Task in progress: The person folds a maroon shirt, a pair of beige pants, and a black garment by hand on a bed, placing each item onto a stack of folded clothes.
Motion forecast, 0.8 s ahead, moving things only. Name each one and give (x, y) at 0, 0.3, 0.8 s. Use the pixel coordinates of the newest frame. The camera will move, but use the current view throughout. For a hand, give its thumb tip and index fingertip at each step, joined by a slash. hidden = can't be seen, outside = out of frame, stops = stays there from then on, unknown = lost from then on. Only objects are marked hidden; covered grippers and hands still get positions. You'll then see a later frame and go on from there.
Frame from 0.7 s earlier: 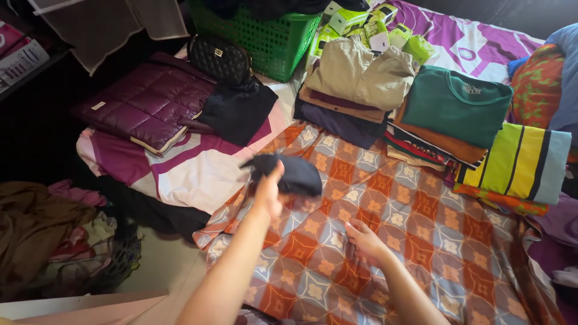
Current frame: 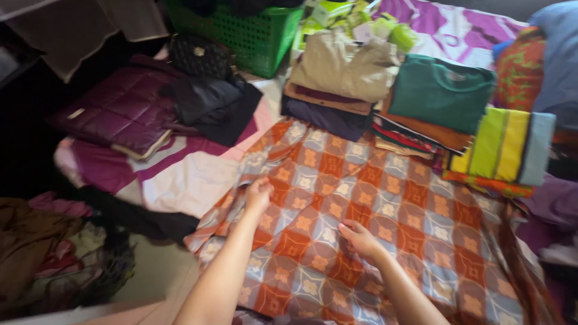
left hand: (272, 188)/(267, 180) (317, 200)/(311, 197) (320, 195)/(313, 195)
right hand: (341, 226)/(342, 224) (364, 218)/(361, 214) (474, 241)/(479, 239)

